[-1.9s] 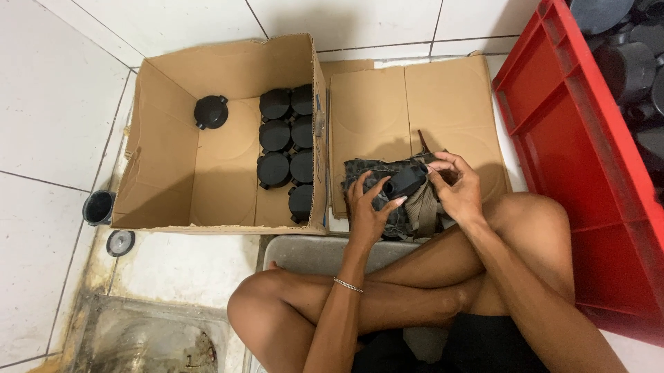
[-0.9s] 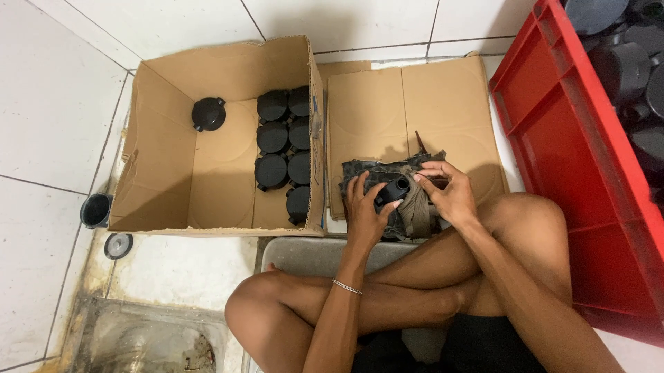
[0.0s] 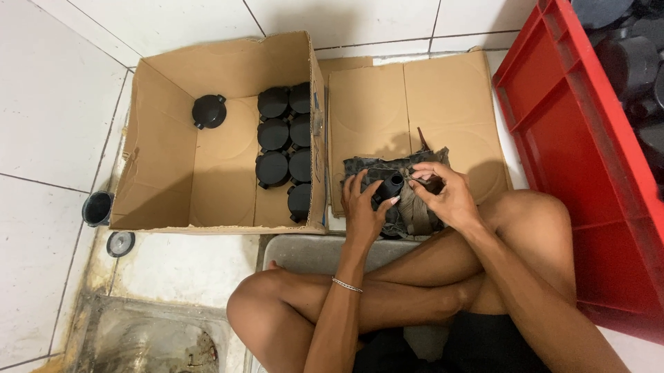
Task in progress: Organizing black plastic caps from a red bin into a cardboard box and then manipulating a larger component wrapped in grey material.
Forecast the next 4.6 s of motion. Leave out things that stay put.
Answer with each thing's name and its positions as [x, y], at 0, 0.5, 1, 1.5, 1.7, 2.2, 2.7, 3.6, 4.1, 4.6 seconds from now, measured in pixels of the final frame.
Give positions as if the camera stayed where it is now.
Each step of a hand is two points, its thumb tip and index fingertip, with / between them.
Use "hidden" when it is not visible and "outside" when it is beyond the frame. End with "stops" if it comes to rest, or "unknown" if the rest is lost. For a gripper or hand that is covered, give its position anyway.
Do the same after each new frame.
grey-brown rag: [417, 201] [417, 201] [426, 194] [425, 197] [423, 200] [427, 200] [436, 181] [435, 182] [437, 182] [430, 177]
left hand: [395, 197]/[382, 181] [395, 196]/[384, 178] [403, 212]/[384, 188] [401, 213]/[374, 179] [394, 213]/[370, 181] stops
right hand: [412, 187]/[411, 169] [416, 181]/[419, 167] [433, 164]/[439, 157] [411, 189]/[410, 180] [415, 184]/[413, 178] [427, 174]/[421, 166] [385, 183]/[381, 179] [390, 202]/[382, 200] [395, 188]/[389, 180] [410, 199]/[404, 182]

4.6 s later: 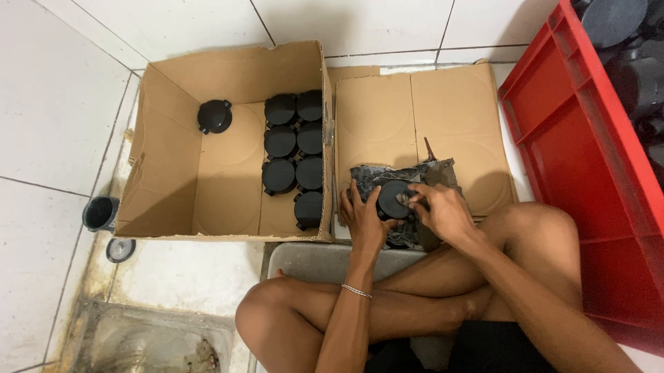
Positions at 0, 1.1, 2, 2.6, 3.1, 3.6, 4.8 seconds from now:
grey-brown rag: [438, 184] [441, 192] [434, 183] [442, 191] [426, 209] [432, 189] [424, 211]
right hand: [418, 207]/[411, 190] [390, 208]/[384, 191] [412, 215]/[407, 197] [392, 210]/[388, 187] [405, 193]/[407, 168] [412, 213]/[409, 189] [405, 189]/[407, 163]

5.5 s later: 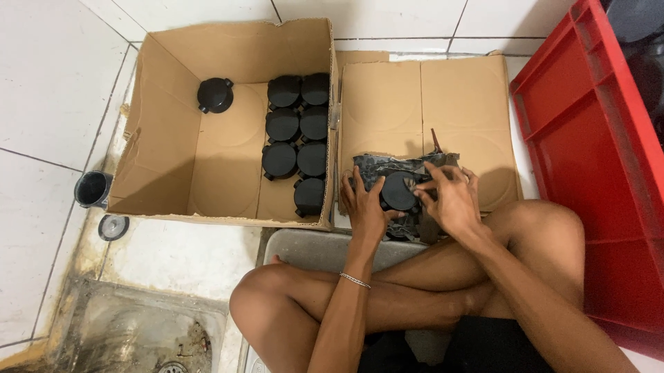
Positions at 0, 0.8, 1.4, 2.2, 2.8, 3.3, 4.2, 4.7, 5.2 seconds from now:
grey-brown rag: [437, 194] [441, 177] [447, 183] [451, 185] [430, 206] [445, 179] [448, 179] [432, 204] [439, 196]
right hand: [422, 194]/[424, 167] [413, 205]/[414, 176] [394, 192]/[394, 164] [396, 189]/[396, 161] [416, 185]/[419, 158] [411, 211]/[406, 183] [408, 208]/[405, 185] [405, 181]/[407, 160] [423, 197]/[426, 172]

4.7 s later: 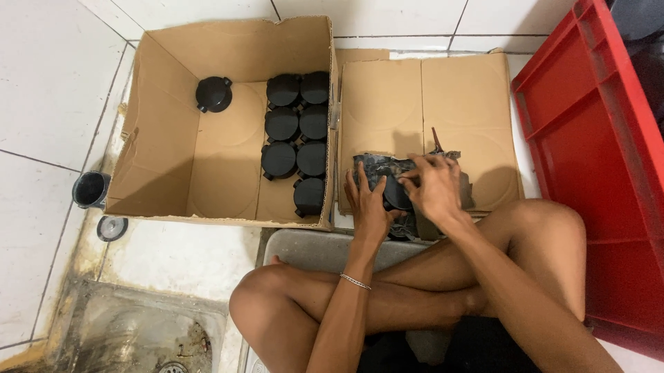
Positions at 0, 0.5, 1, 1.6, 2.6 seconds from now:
grey-brown rag: [433, 203] [439, 195] [454, 181] [433, 200] [454, 184]
right hand: [405, 180]/[408, 159] [424, 196]/[426, 171] [399, 193]/[398, 167] [414, 181]/[416, 156] [400, 192]/[397, 165]

